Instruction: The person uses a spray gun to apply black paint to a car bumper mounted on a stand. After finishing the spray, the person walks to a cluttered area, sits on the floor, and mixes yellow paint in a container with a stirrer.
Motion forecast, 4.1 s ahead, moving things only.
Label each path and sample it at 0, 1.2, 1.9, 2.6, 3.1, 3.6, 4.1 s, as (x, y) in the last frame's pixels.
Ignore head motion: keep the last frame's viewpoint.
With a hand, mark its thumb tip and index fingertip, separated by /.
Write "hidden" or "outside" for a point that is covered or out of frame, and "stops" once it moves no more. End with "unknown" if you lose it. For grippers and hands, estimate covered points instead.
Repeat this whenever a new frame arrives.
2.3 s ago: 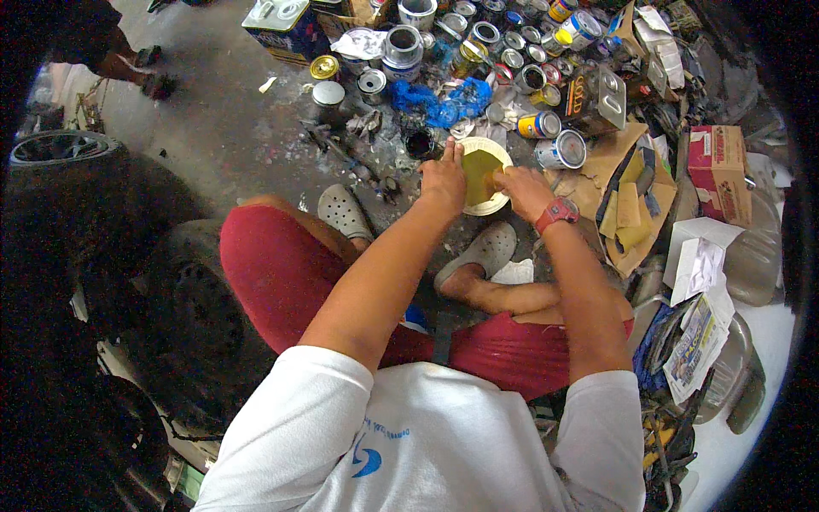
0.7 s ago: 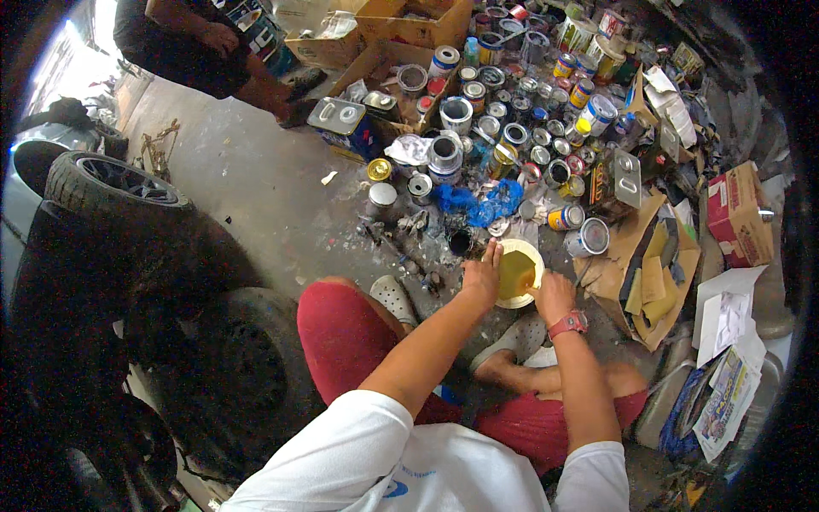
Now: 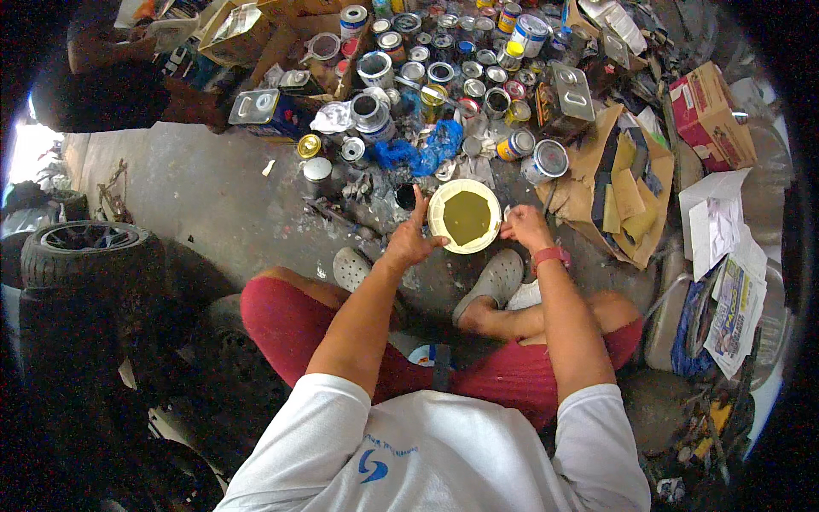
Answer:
large paint can with gold lid: (465, 216) (460, 220) (463, 229) (457, 234) (449, 233) (465, 222) hidden
strip of cream masking tape: (494, 228) (458, 185) (473, 260) (575, 221) (512, 205) hidden hidden
left hand: (448, 243)/(412, 185) (447, 241)/(433, 185) (441, 253)/(445, 226) (441, 263)/(439, 229) (437, 254)/(426, 218) (445, 249)/(438, 216) (439, 226)/(426, 201)
right hand: (505, 210)/(504, 216) (461, 176)/(459, 184) (528, 246)/(524, 252) (712, 184)/(705, 191) (525, 23)/(534, 55) (74, 58)/(93, 41) unknown

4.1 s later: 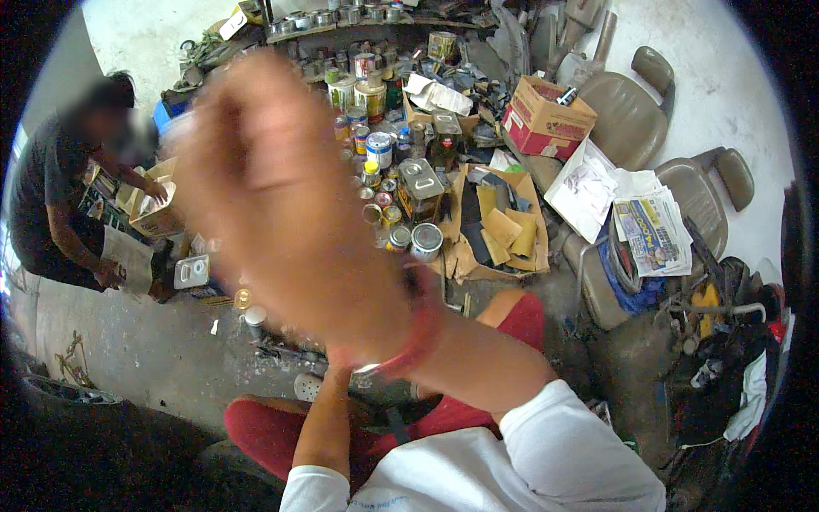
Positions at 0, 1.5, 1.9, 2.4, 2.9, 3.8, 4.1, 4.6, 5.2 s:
large paint can with gold lid: hidden (389, 327) (390, 329) (394, 337) (395, 333) (370, 346) stops
strip of cream masking tape: hidden (397, 366) (443, 311) (376, 244) (281, 284) (398, 309) (400, 296) (404, 342) (398, 351)
left hand: (360, 324)/(344, 310) (371, 340)/(359, 322) (395, 367)/(378, 338) (399, 377)/(384, 348) (397, 357)/(381, 336) (382, 314)/(376, 292) (368, 315)/(362, 272) (383, 317)/(379, 308) (382, 319)/(378, 307)
right hand: (193, 133)/(215, 139) (388, 346)/(390, 350) (457, 286)/(451, 292) (383, 235)/(383, 245) (326, 273)/(316, 252) (433, 310)/(432, 293) (443, 294)/(447, 291) (406, 306)/(405, 308) (401, 317)/(397, 313)

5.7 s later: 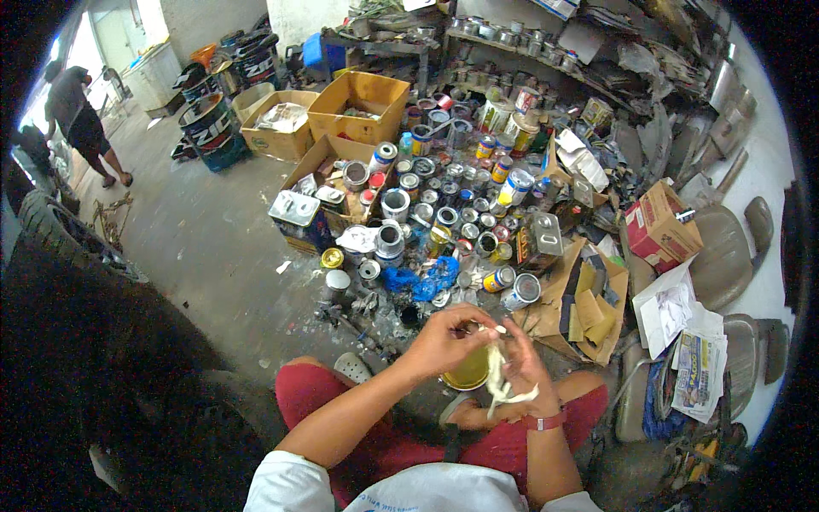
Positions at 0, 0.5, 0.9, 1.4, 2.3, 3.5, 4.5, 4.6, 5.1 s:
strip of cream masking tape: (499, 378) (658, 365) hidden hidden hidden hidden hidden hidden hidden
left hand: (493, 334)/(491, 328) (447, 290)/(481, 279) (451, 287)/(487, 291) (453, 292)/(479, 299) (487, 323)/(495, 326) (482, 325)/(488, 330) (492, 332)/(495, 313) (492, 332)/(495, 313) (481, 318)/(491, 323)
right hand: (496, 361)/(507, 319) (683, 365)/(680, 368) (644, 423)/(639, 423) (636, 368)/(635, 366) (499, 326)/(498, 315) (492, 332)/(493, 324) (521, 337)/(517, 325) stops

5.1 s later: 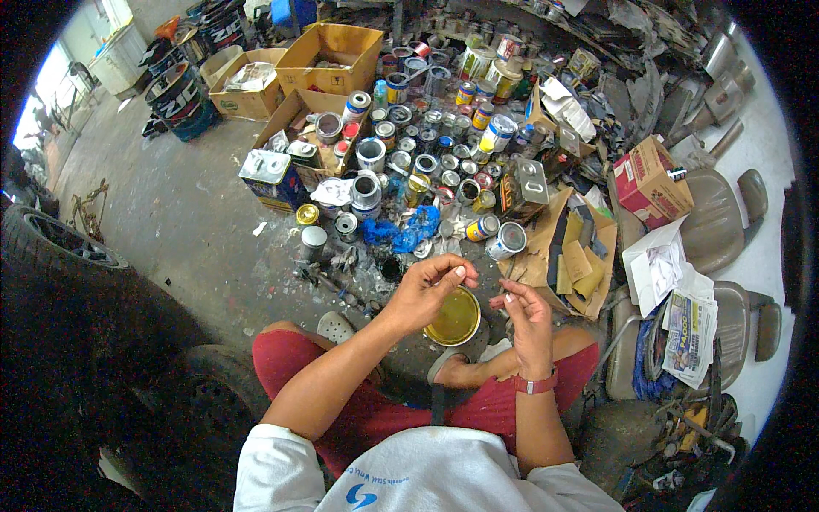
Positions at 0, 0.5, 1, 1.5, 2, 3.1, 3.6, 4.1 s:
large paint can with gold lid: (452, 316) (452, 316) (439, 307) (441, 284) (435, 276) (445, 275) stops
flat metal knife: (407, 173) (407, 173) (407, 173) (407, 173) (407, 173) hidden (539, 288) (529, 274)
left hand: (463, 271)/(473, 276) (451, 254)/(449, 278) (332, 187)/(322, 176) (320, 187)/(318, 174) (371, 196)/(370, 186) (427, 311)/(426, 281) (459, 311)/(429, 256) (442, 311)/(429, 256)
right hand: (507, 294)/(501, 282) (506, 295)/(500, 284) (416, 331)/(461, 280) (425, 276)/(481, 262) (424, 277)/(431, 229) (508, 196)/(505, 201) (476, 268)/(476, 268) (467, 257)/(467, 258)

